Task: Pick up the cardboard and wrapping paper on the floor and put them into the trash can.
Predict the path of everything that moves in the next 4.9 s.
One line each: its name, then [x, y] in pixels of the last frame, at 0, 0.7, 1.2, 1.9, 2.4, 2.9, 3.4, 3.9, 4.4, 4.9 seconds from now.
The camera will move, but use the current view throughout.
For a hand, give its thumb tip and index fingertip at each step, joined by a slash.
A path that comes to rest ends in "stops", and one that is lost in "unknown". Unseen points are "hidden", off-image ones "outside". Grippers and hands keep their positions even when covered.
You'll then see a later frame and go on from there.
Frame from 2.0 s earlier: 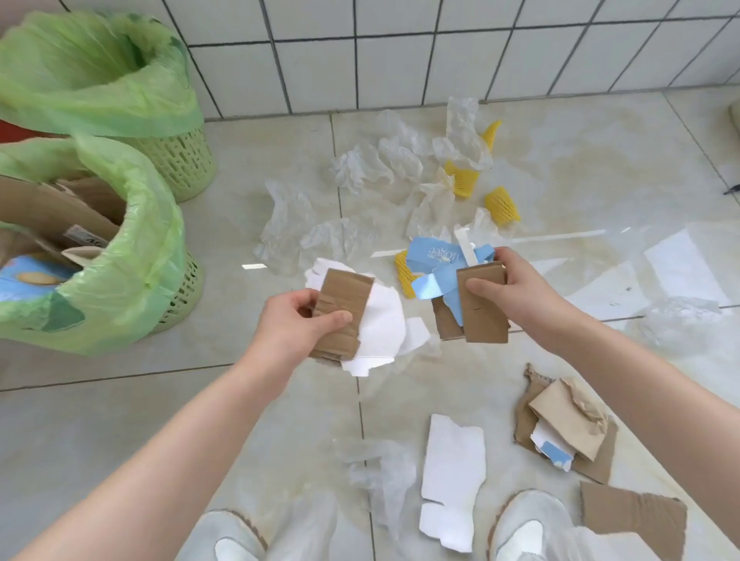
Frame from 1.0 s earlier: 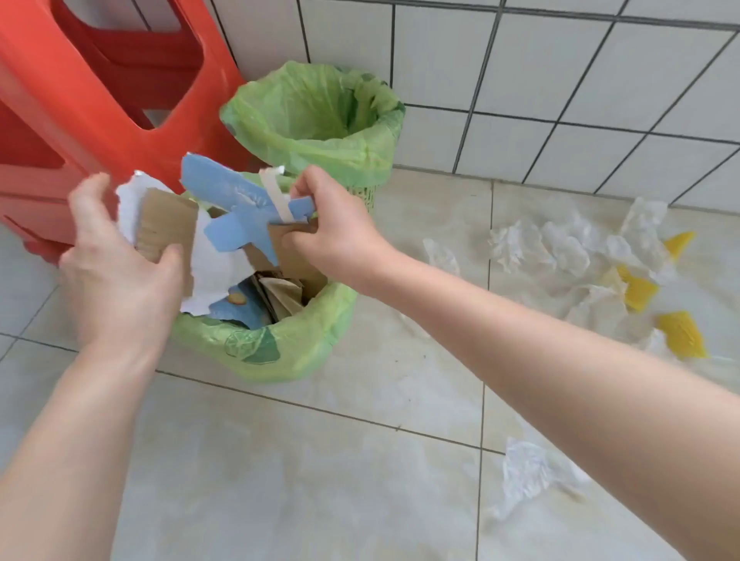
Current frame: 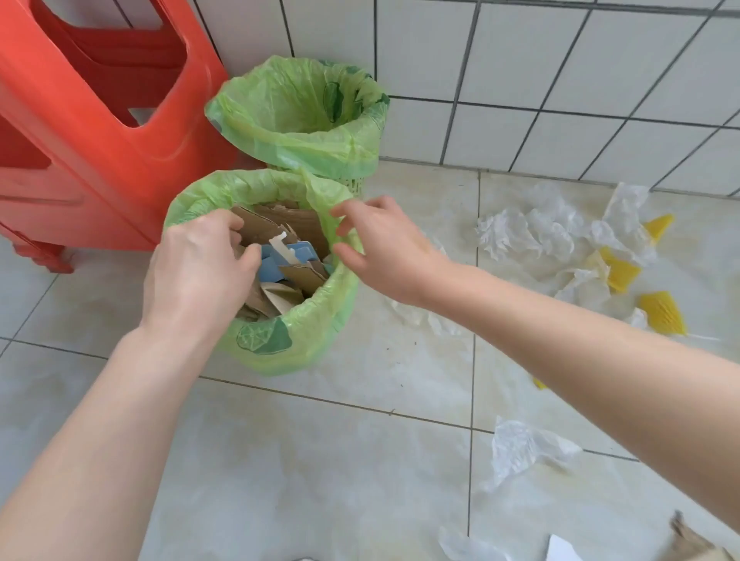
torn white card: [562, 549] [562, 549] [562, 549] outside outside outside outside [678, 524] [539, 444] [533, 459]
ragged brown cardboard piece: [694, 541] [694, 541] [694, 541] [694, 541] [694, 541] outside outside [683, 537] [571, 444] [569, 460]
rectangular brown cardboard piece: outside outside outside outside outside outside outside outside [687, 541] outside
left hand: [253, 242]/[239, 222] [577, 497]/[578, 477] outside outside/[606, 548] outside/[720, 549] outside/[703, 549] outside/[680, 532] [629, 514]/[639, 488] [516, 448]/[521, 416] [510, 466]/[515, 435]
right hand: [333, 240]/[334, 211] [690, 526]/[683, 504] outside outside outside outside outside outside outside/[725, 554] outside

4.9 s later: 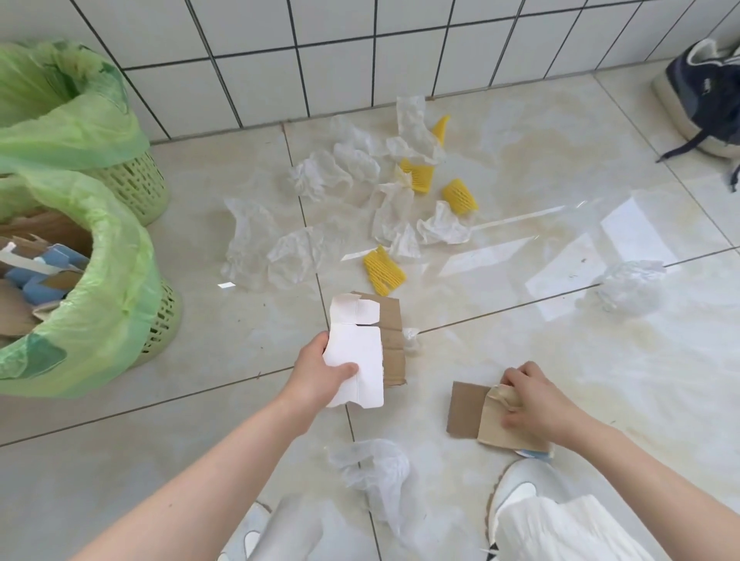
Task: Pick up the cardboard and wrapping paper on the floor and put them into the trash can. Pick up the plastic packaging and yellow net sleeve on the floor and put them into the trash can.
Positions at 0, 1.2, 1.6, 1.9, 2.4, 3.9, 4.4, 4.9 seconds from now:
torn white card: [356, 350] [191, 246] outside outside outside hidden hidden hidden
ragged brown cardboard piece: [391, 339] [251, 234] outside outside outside outside stops
crumpled tan wrapping paper: [509, 420] [405, 255] [204, 201] [25, 223] [20, 278] hidden hidden hidden
white and blue carton scrap: [534, 452] [401, 301] [219, 256] [26, 282] hidden hidden hidden hidden
rectangular brown cardboard piece: [472, 411] [353, 212] [101, 153] outside outside hidden hidden hidden
crinkled clear plastic wrapper: [410, 340] [410, 340] [410, 340] [410, 340] [410, 340] [410, 340] [410, 340] [414, 390]
left hand: [350, 366]/[348, 340] [199, 266]/[185, 241] outside outside outside [33, 244]/[30, 227] [356, 440]/[371, 409] [329, 507]/[351, 498]
right hand: [505, 421]/[503, 395] [398, 251]/[401, 230] [192, 162]/[193, 169] [28, 183]/[29, 183] [13, 230]/[22, 222] [246, 251]/[242, 243] [380, 352]/[370, 324] [436, 387]/[397, 365]

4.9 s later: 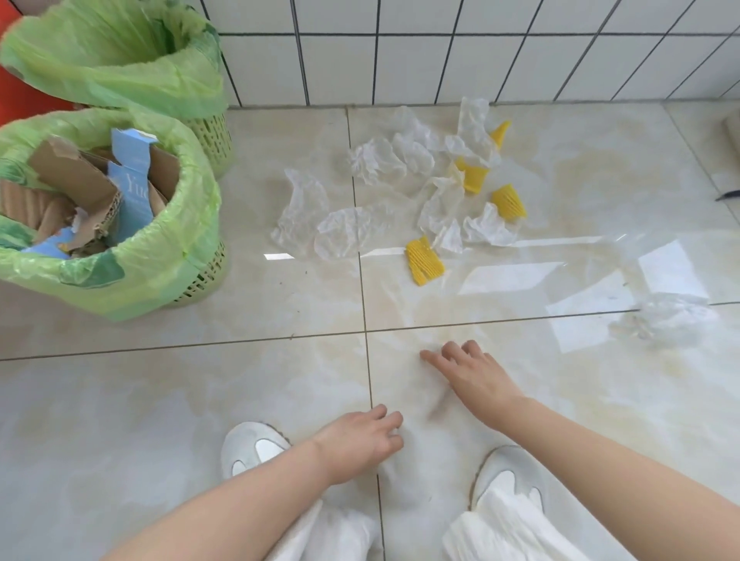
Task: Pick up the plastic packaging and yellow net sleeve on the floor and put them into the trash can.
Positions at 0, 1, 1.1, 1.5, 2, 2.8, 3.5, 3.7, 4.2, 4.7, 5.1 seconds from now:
crinkled clear plastic wrapper: [439, 376] [548, 287] [561, 280] [614, 273] [606, 283] [545, 191] [484, 223] [484, 222] [482, 211] [416, 280] [405, 289]
balled clear plastic wrapper: [673, 318] [673, 318] [673, 318] [696, 302] [674, 320] hidden hidden hidden hidden hidden hidden
small crumpled white plastic wrapper: [489, 228] [489, 228] [489, 228] [489, 228] [507, 248] [379, 208] [339, 243] [345, 242] [324, 212] hidden hidden
long clear plastic film: [299, 211] [299, 211] [299, 211] [299, 211] [299, 211] [299, 211] [299, 211] [321, 210] [336, 192] [335, 202] [332, 221]
left hand: [343, 468]/[366, 463] [450, 303]/[432, 316] [435, 286]/[441, 289] [481, 236]/[506, 209] [483, 241]/[492, 237] [385, 214]/[382, 220] [347, 247]/[345, 222] [353, 242]/[347, 238] [338, 218]/[333, 224] [317, 232]/[329, 181] [337, 241]/[335, 229]
right hand: [462, 377]/[427, 349] [539, 281]/[565, 285] [562, 278]/[579, 279] [656, 294]/[651, 272] [648, 313]/[638, 293] [548, 189]/[558, 214] [507, 218]/[511, 204] [518, 215]/[514, 203] [496, 212]/[507, 199] [439, 266]/[424, 225] [423, 279]/[425, 251]

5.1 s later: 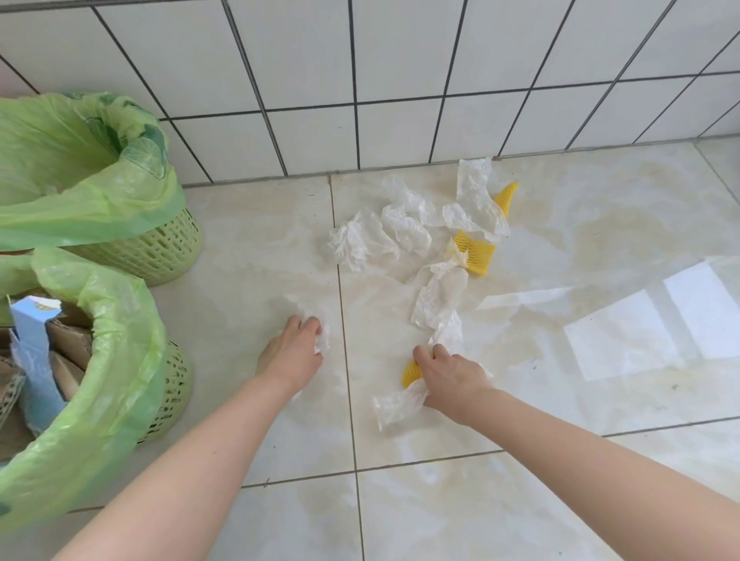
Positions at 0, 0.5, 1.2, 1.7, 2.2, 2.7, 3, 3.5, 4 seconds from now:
crinkled clear plastic wrapper: [400, 405] [357, 334] outside outside hidden hidden hidden hidden hidden
long clear plastic film: [310, 324] [292, 348] outside outside [66, 172] [53, 175] [45, 178] [45, 178] hidden
yellow foam net sleeve: [412, 372] [386, 363] [53, 146] [29, 116] [91, 159] [91, 159] [91, 159] hidden hidden
left hand: [316, 350]/[314, 333] [298, 343]/[289, 343] outside outside [77, 201]/[92, 202] [95, 129]/[100, 144] [257, 171]/[264, 176] [361, 308]/[366, 292] [355, 275]/[364, 234]
right hand: [420, 394]/[422, 355] [379, 347]/[385, 337] [41, 125]/[62, 133] [9, 115]/[57, 111] [58, 124]/[72, 124] [210, 150]/[206, 145] [365, 220]/[354, 214] [433, 340]/[447, 297] [436, 329]/[438, 336]

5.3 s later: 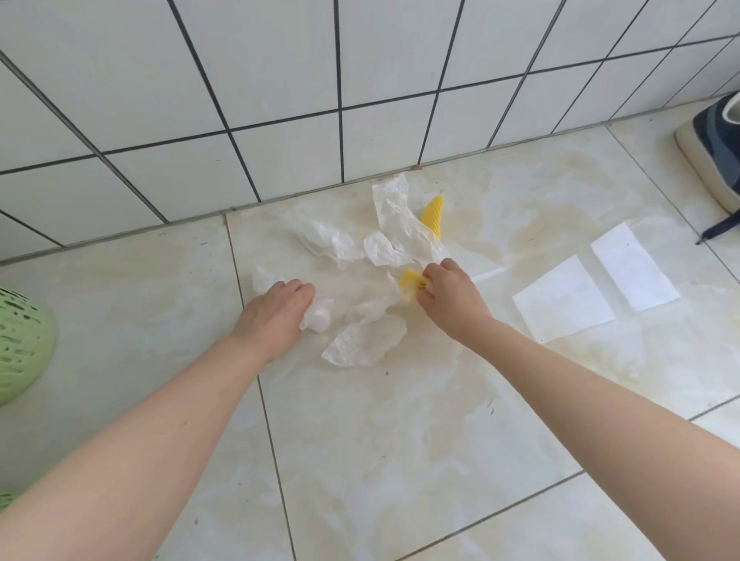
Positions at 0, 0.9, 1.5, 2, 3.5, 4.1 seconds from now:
crumpled white plastic wrapper: [312, 312] [307, 324] [325, 294] [376, 275] [317, 296] outside
wrinkled white plastic wrapper: [327, 237] [340, 257] [293, 260] [332, 318] [297, 340] [15, 281]
long white plastic wrapper: [401, 226] [401, 226] [401, 226] [401, 226] [392, 254] outside
yellow foam net sleeve: [413, 281] [379, 348] [381, 291] [450, 219] [415, 269] [144, 251]
left hand: [291, 312]/[303, 308] [323, 282]/[348, 232] [306, 290]/[306, 276] [366, 272]/[353, 257] [311, 299]/[300, 296] outside
right hand: [429, 286]/[430, 287] [410, 354]/[389, 339] [386, 304]/[392, 277] [433, 223]/[448, 226] [414, 285]/[420, 280] [138, 289]/[120, 283]

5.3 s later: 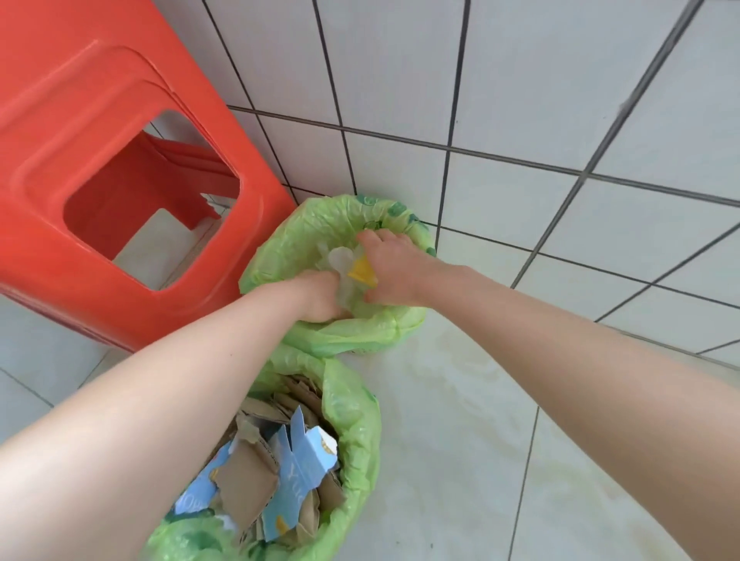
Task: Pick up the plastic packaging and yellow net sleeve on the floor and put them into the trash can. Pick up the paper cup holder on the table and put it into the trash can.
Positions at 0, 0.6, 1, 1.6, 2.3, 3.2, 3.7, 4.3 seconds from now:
crumpled white plastic wrapper: [339, 264] [210, 158] [210, 158] hidden hidden hidden hidden hidden
yellow foam net sleeve: [364, 272] [341, 218] [341, 218] [341, 218] hidden hidden hidden hidden
left hand: [358, 312]/[343, 313] [120, 270]/[200, 247] unknown
right hand: [368, 293]/[362, 238] [372, 181]/[379, 107] unknown

